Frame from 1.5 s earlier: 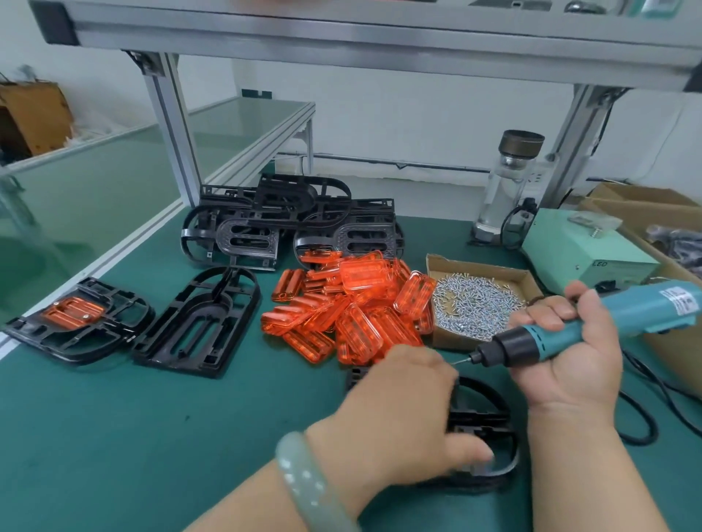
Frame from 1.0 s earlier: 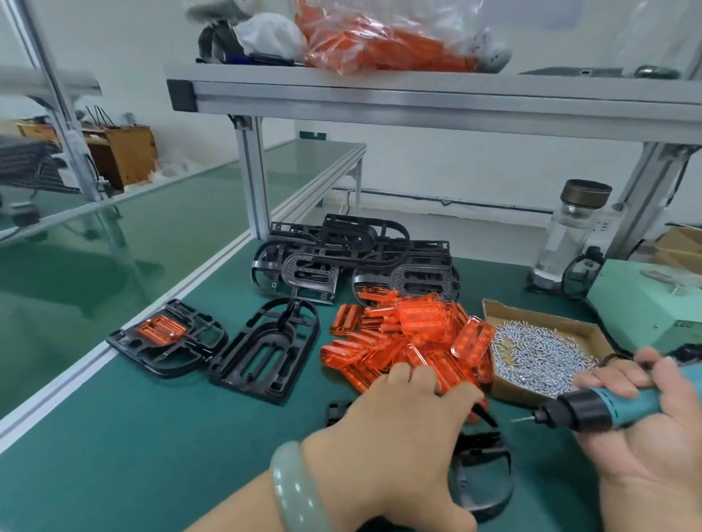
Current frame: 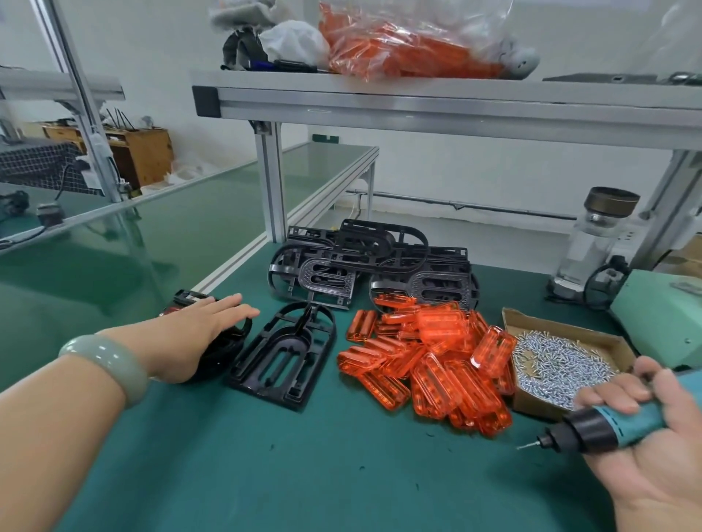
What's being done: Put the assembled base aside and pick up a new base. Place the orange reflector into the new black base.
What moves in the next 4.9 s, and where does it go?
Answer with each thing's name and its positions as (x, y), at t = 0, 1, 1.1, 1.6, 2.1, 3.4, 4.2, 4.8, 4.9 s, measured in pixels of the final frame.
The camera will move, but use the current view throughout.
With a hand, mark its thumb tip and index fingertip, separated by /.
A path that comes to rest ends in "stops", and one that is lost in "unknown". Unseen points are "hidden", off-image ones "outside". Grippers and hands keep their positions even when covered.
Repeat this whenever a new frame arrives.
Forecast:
teal electric screwdriver: (631, 420) (642, 403) (645, 396) (643, 388) (679, 401) (692, 412) (675, 413) stops
black plastic base: (383, 241) (383, 241) (382, 242) (376, 243) (417, 299) (456, 483) stops
orange reflector: hidden hidden hidden hidden hidden hidden (400, 345) (446, 370) (449, 375)
left hand: (178, 344)/(260, 306) (355, 267)/(352, 244) (359, 264)/(352, 236) (357, 265)/(360, 249) (381, 360)/(388, 328) (411, 409)/(410, 369) (374, 326)/(394, 330) (435, 383)/(445, 357) (438, 391)/(448, 361)
right hand: (656, 374)/(639, 361) (636, 362)/(629, 360) (651, 370)/(629, 354) (660, 362)/(629, 347) (690, 366)/(664, 356) outside/(677, 362) (670, 367)/(659, 367) stops

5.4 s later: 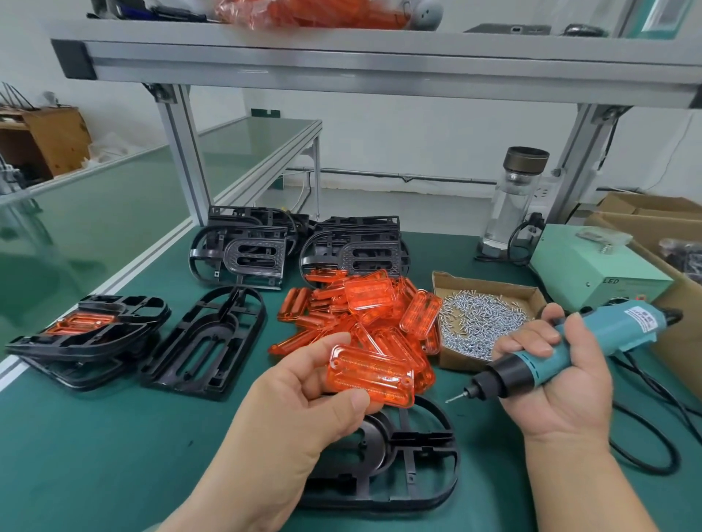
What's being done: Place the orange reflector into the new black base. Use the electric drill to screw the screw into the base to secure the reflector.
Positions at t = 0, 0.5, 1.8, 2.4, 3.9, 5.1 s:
orange reflector: (371, 376) (311, 392) (342, 446) (364, 446) hidden hidden
left hand: (370, 407)/(355, 332) (322, 369)/(335, 349) (333, 433)/(351, 426) (354, 428)/(368, 426) (479, 299)/(476, 309) (405, 384)/(409, 377)
right hand: (574, 311)/(554, 305) (565, 312)/(553, 310) stops

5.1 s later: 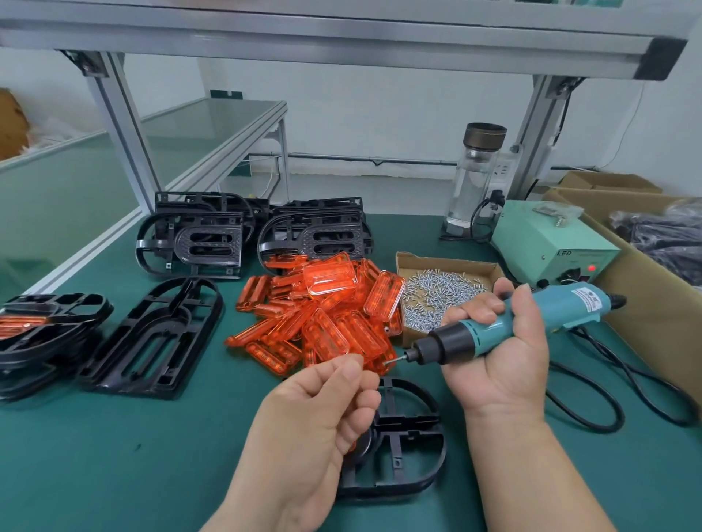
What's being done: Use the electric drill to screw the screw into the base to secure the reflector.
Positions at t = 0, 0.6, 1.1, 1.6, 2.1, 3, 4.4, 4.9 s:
teal electric screwdriver: (513, 324) (511, 322) (516, 317) (519, 315) (517, 319) (486, 300) (455, 288) (455, 278)
small silver screw: hidden (383, 366) (388, 362) (386, 365) (380, 372) (370, 422) hidden hidden
left hand: (360, 367)/(367, 360) (373, 366)/(389, 363) (375, 359)/(390, 378) (371, 355)/(382, 389) (328, 373)/(336, 378) (343, 418)/(354, 407) (343, 412)/(360, 401) (336, 408)/(348, 409)
right hand: (516, 283)/(504, 284) (511, 283)/(498, 284) (509, 280)/(499, 278) (501, 281)/(495, 276) (506, 282)/(498, 280) (438, 290)/(436, 281) (371, 314)/(378, 284) (383, 317)/(382, 293)

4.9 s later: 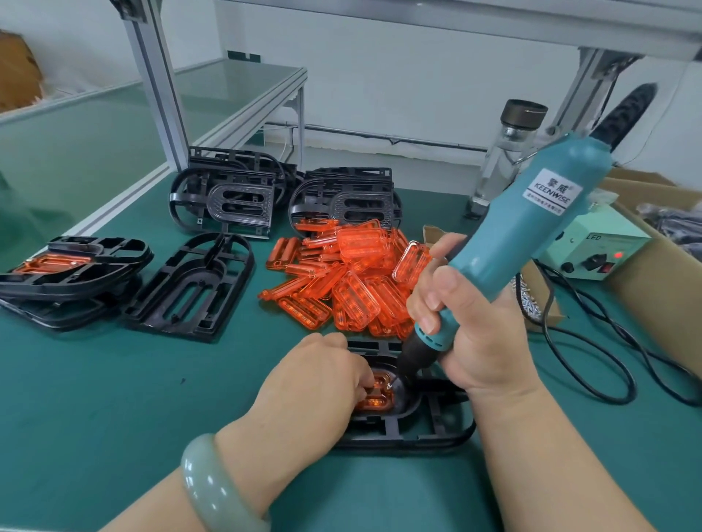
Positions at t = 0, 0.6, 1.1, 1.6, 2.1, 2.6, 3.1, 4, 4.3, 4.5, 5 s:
teal electric screwdriver: (510, 239) (502, 241) (518, 246) (558, 239) (525, 278) (550, 283) (557, 284) (555, 287) (550, 286) stops
left hand: (367, 362)/(376, 365) (372, 364)/(381, 361) (374, 362)/(390, 354) (374, 364)/(386, 351) (372, 361)/(382, 366) (451, 261)/(467, 250) (447, 272)/(450, 281) (459, 258)/(458, 266) (445, 238)/(449, 237) (416, 230)/(422, 232) (381, 321)/(388, 314)
right hand: (434, 273)/(432, 251) (420, 276)/(416, 249) (441, 273)/(427, 246) (478, 262)/(465, 228) (505, 252)/(501, 242) (543, 255)/(530, 246) (558, 253)/(542, 245) (558, 255)/(545, 247) (552, 253)/(538, 246) (549, 253)/(537, 246) (547, 254)/(535, 253)

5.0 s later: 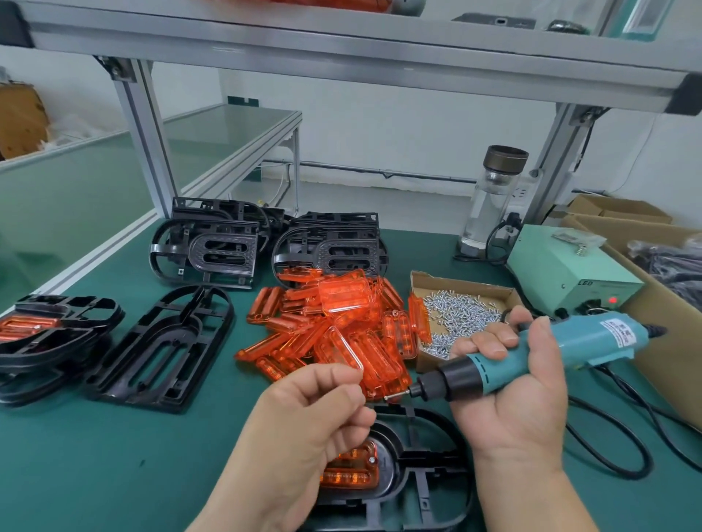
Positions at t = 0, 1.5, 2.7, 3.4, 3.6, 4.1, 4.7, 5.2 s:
teal electric screwdriver: (537, 355) (543, 356) (539, 361) (473, 336) (443, 332) (427, 323) (347, 298) (367, 313)
small silver screw: hidden (381, 397) (375, 395) (333, 437) (318, 446) (312, 452) hidden hidden
left hand: (361, 392)/(367, 387) (369, 387)/(386, 405) (311, 421)/(318, 407) (317, 471)/(326, 423) (318, 471)/(325, 420) (318, 473)/(325, 422) (324, 479)/(330, 452) (326, 474)/(325, 443)
right hand: (535, 316)/(522, 314) (535, 317)/(522, 311) (531, 318)/(518, 316) (431, 299)/(436, 317) (394, 302)/(402, 313) (366, 313)/(374, 312) (274, 341)/(278, 302) (291, 350)/(302, 348)

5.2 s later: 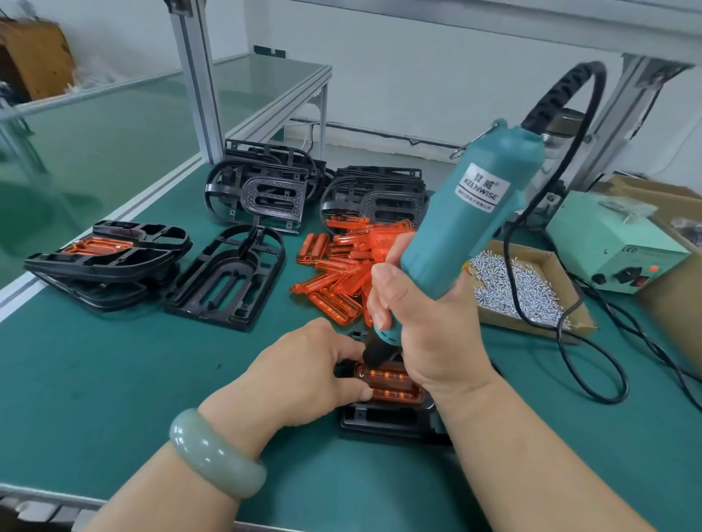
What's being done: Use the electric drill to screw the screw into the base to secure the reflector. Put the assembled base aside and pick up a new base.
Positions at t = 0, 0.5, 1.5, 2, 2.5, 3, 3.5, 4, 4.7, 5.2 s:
teal electric screwdriver: (450, 236) (444, 226) (603, 303) hidden hidden hidden hidden (561, 306) (567, 287) (576, 281)
black plastic base: (400, 398) (400, 398) (400, 398) hidden hidden hidden hidden (106, 248) (114, 242) (114, 242)
orange reflector: (389, 384) (389, 384) (389, 384) hidden hidden hidden hidden hidden (102, 235) (102, 235)
left hand: (379, 387)/(381, 361) (380, 390)/(392, 374) (382, 359)/(384, 332) unknown
right hand: (373, 266)/(387, 263) (372, 262)/(375, 238) (600, 265)/(594, 269) unknown

